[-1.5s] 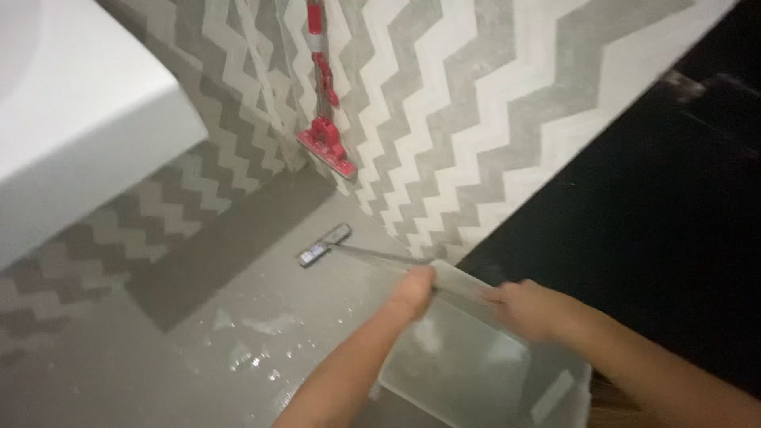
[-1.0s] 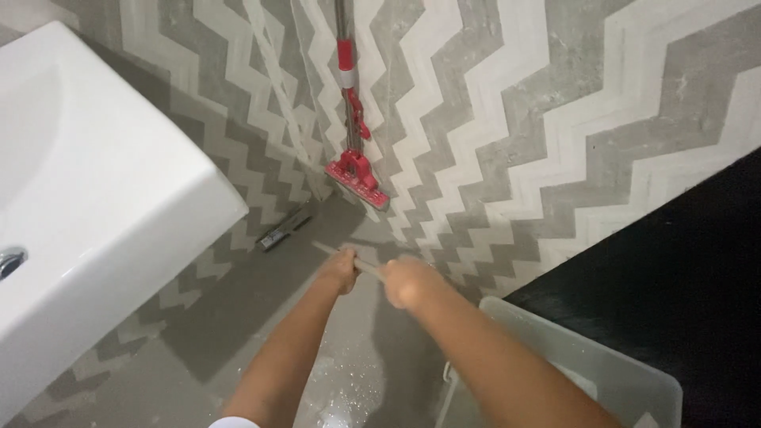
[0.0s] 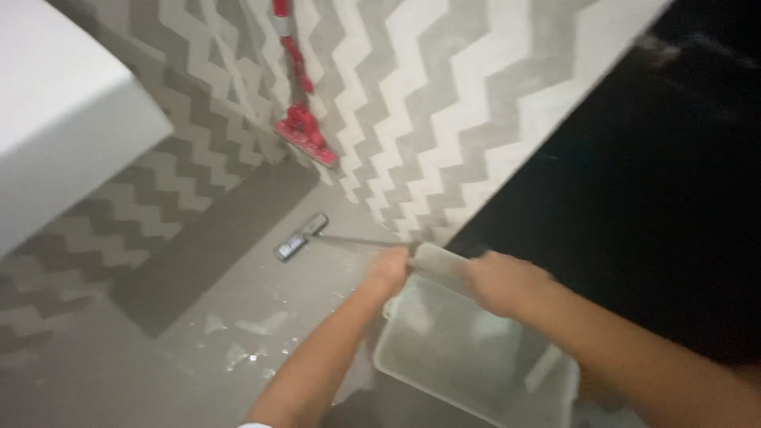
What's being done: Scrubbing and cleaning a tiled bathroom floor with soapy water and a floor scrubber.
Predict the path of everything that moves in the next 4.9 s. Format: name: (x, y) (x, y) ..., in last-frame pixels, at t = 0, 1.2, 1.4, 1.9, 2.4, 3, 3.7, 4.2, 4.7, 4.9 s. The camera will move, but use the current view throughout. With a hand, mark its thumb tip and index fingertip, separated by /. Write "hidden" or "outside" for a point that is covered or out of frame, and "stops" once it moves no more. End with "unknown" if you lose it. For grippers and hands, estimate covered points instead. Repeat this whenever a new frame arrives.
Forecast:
long-handled floor scrubber: (371, 253) (405, 353) (395, 364) (188, 295) (257, 371) outside (115, 383) outside outside outside
left hand: (407, 271)/(404, 264) (504, 379)/(479, 369) (475, 381)/(465, 377) (244, 311)/(242, 301) (328, 394)/(328, 383) outside (190, 388)/(182, 371) outside outside outside
right hand: (471, 284)/(480, 291) (614, 421)/(592, 402) outside (252, 346)/(250, 336) outside outside outside outside outside outside

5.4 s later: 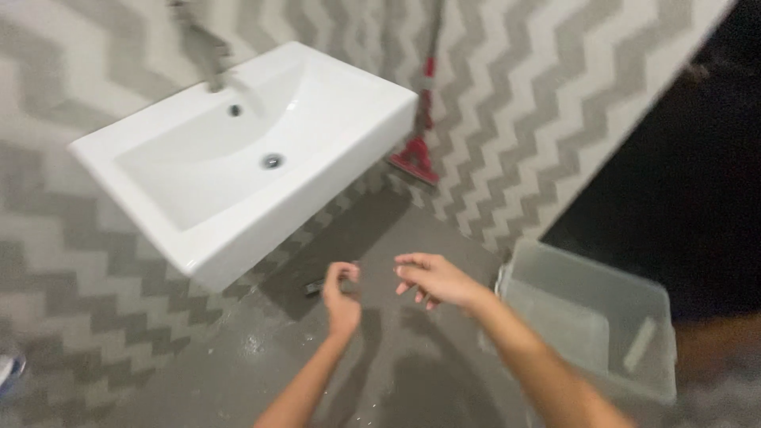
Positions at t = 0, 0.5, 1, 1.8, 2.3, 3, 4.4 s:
long-handled floor scrubber: (341, 285) (267, 338) outside (331, 363) (382, 287) (291, 359) (305, 328)
left hand: (354, 281)/(356, 273) (242, 327)/(248, 335) outside (252, 390)/(265, 399) (332, 301)/(338, 304) outside/(211, 426) (195, 360)/(222, 367)
right hand: (402, 271)/(398, 259) (283, 349)/(274, 315) outside (284, 402)/(294, 399) (354, 306)/(356, 306) (268, 398)/(240, 394) (267, 357)/(254, 353)

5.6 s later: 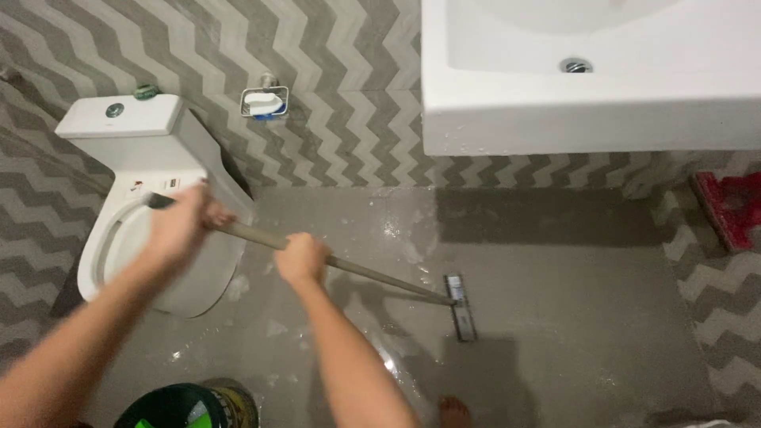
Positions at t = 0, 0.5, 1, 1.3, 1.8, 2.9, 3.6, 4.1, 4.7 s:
long-handled floor scrubber: (342, 265) (593, 337) (420, 311) (290, 307) (499, 335) (395, 284) (482, 292) (334, 247) (602, 266)
left hand: (197, 180)/(202, 204) (503, 307)/(511, 323) (309, 264)/(320, 280) (131, 225)/(135, 248) (399, 289)/(409, 302) (271, 235)/(283, 249) (387, 257)/(395, 268) (211, 174)/(222, 199) (545, 267)/(550, 282)
right hand: (278, 253)/(288, 245) (533, 333)/(535, 324) (383, 305)/(378, 303) (227, 292)/(231, 289) (451, 330)/(448, 312) (350, 283)/(352, 280) (438, 292)/(444, 282) (291, 238)/(293, 239) (550, 286)/(545, 279)

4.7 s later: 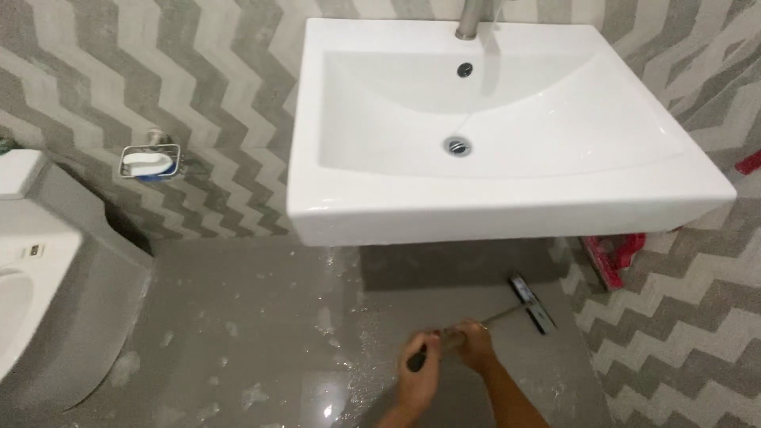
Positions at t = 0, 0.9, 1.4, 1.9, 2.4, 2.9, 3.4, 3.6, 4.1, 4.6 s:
long-handled floor scrubber: (490, 322) (320, 304) (506, 312) (415, 339) (319, 343) (540, 372) (438, 408) outside outside outside
left hand: (434, 335)/(440, 349) (170, 245)/(184, 267) (459, 290)/(463, 310) (310, 315)/(318, 326) (162, 302)/(182, 319) (475, 378)/(467, 394) (338, 380)/(340, 393) (149, 386)/(151, 405) (185, 417)/outside outside
right hand: (453, 338)/(449, 331) (267, 302)/(264, 294) (472, 308)/(472, 309) (383, 327)/(384, 316) (275, 344)/(269, 335) (498, 382)/(491, 366) (395, 387)/(400, 386) (272, 406)/(273, 393) outside outside

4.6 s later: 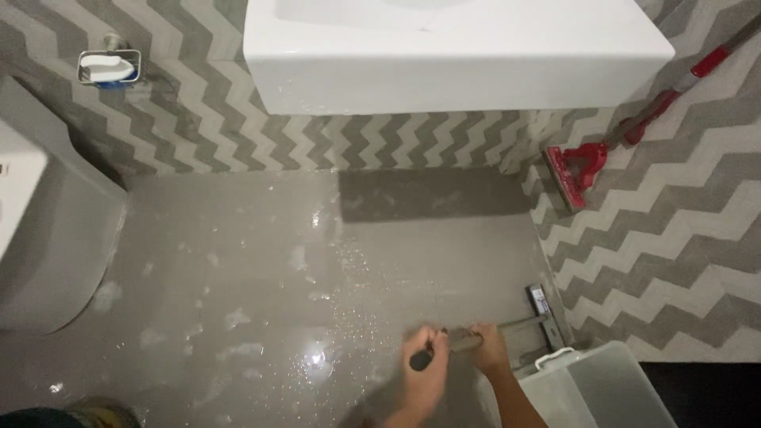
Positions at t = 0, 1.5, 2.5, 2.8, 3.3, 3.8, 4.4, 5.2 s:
long-handled floor scrubber: (504, 331) (520, 318) (440, 299) (531, 310) (604, 353) (715, 416) (693, 304) (721, 304)
left hand: (437, 335)/(433, 350) (443, 309)/(440, 326) (360, 294)/(360, 306) (473, 340)/(466, 351) outside/(584, 403) outside (759, 365)/outside outside
right hand: (466, 330)/(469, 329) (479, 330)/(480, 327) (400, 294)/(398, 284) (488, 325)/(488, 318) (637, 413)/(606, 387) outside outside outside

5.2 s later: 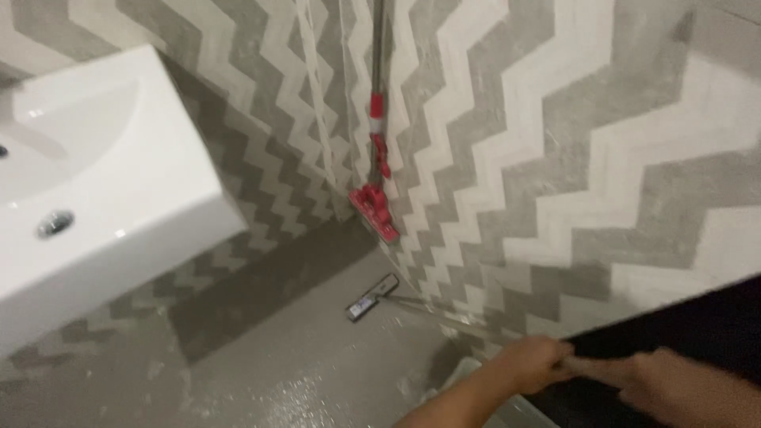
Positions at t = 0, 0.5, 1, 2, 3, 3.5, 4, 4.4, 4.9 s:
long-handled floor scrubber: (470, 329) (368, 291) (362, 311) (334, 344) outside (311, 391) (241, 364) outside outside
left hand: (572, 375)/(562, 366) (416, 316)/(416, 317) (403, 352)/(404, 338) (385, 374)/(379, 370) outside (372, 419)/(375, 409) (292, 391)/(291, 376) outside outside
right hand: (654, 401)/(611, 369) (427, 333)/(416, 320) (424, 367)/(402, 338) (405, 402)/(383, 379) outside outside (279, 427)/(278, 401) outside outside

